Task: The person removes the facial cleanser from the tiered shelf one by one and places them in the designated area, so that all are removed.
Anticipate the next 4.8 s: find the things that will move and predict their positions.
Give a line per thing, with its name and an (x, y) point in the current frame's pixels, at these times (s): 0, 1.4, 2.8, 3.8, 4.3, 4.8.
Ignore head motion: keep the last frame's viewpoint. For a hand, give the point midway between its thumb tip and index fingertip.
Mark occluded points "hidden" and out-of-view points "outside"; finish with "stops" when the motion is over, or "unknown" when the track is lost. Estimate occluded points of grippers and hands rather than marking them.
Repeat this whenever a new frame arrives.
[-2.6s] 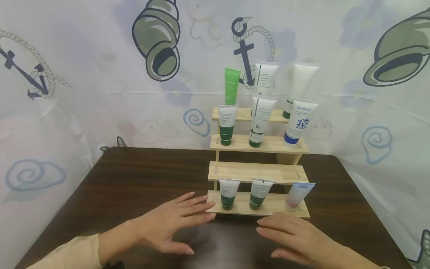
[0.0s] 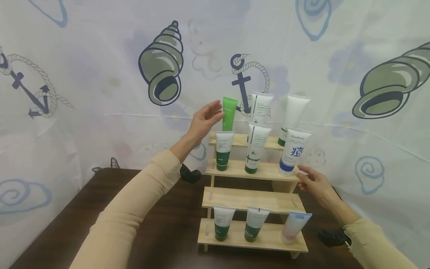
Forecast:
bright green tube with white cap: (228, 117) (224, 116) (175, 182) (171, 196) stops
left hand: (216, 108) (216, 109) (171, 169) (167, 185) (168, 187) (168, 189)

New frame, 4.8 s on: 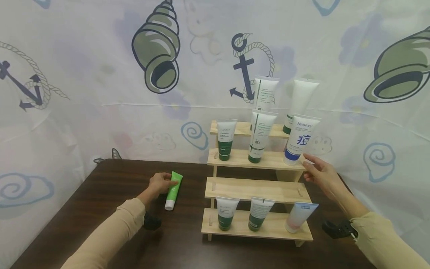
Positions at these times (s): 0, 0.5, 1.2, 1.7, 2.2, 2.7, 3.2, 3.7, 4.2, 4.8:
left hand: (169, 180) (168, 180) (166, 180) (164, 165) (173, 132) (196, 103) (223, 88) (240, 85) (249, 84) (254, 84)

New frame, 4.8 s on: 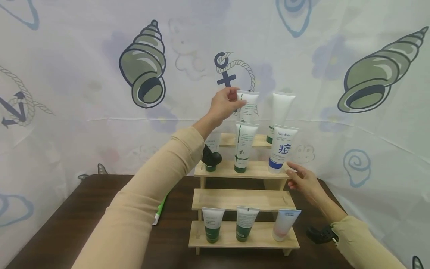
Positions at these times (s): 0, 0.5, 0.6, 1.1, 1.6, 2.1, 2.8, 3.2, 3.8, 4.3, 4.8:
white tube with green cross stripes and text: (246, 117) (246, 118) (246, 118) (245, 117) (241, 114) (222, 107) (177, 121) (158, 145) (140, 177) (136, 193) (139, 199)
left hand: (236, 97) (238, 100) (237, 100) (237, 101) (233, 97) (213, 88) (167, 100) (149, 124) (135, 156) (133, 173) (137, 180)

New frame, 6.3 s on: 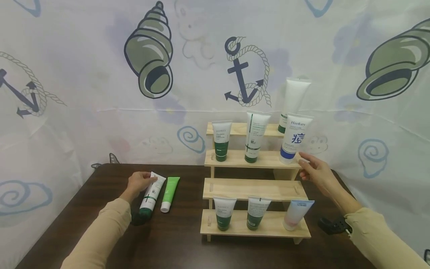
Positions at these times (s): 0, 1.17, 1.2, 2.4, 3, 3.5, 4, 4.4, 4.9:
white tube with green cross stripes and text: (152, 195) (147, 200) (147, 199) (147, 205) stops
left hand: (148, 177) (143, 181) (143, 181) (155, 142) (194, 104) (235, 90) (265, 88) (277, 87) (280, 87)

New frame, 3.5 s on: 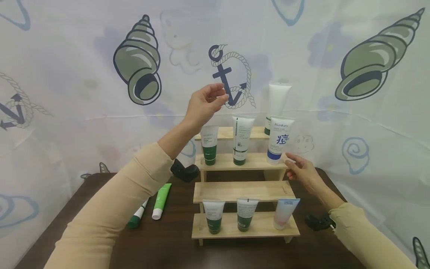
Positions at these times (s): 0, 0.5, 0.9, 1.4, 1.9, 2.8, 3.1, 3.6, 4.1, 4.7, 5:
plain white tube with dark green cap: (275, 109) (275, 109) (275, 109) (275, 109) (275, 110) (275, 111) (274, 111) (272, 108) (264, 95) (232, 84) (212, 84)
left hand: (220, 91) (246, 89) (258, 88) (260, 88) (265, 89) (267, 91) (268, 92) (267, 89) (257, 75) (219, 63) (197, 64)

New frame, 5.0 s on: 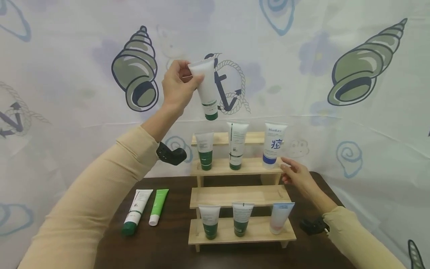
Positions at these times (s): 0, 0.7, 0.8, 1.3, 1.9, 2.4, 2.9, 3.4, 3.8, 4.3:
plain white tube with dark green cap: (208, 90) (165, 115) (160, 120) (138, 155) (120, 189) (117, 201) (116, 206) (117, 209) stops
left hand: (193, 72) (151, 92) (146, 97) (127, 132) (117, 166) (114, 179) (112, 185) (114, 186) (114, 188) (113, 190)

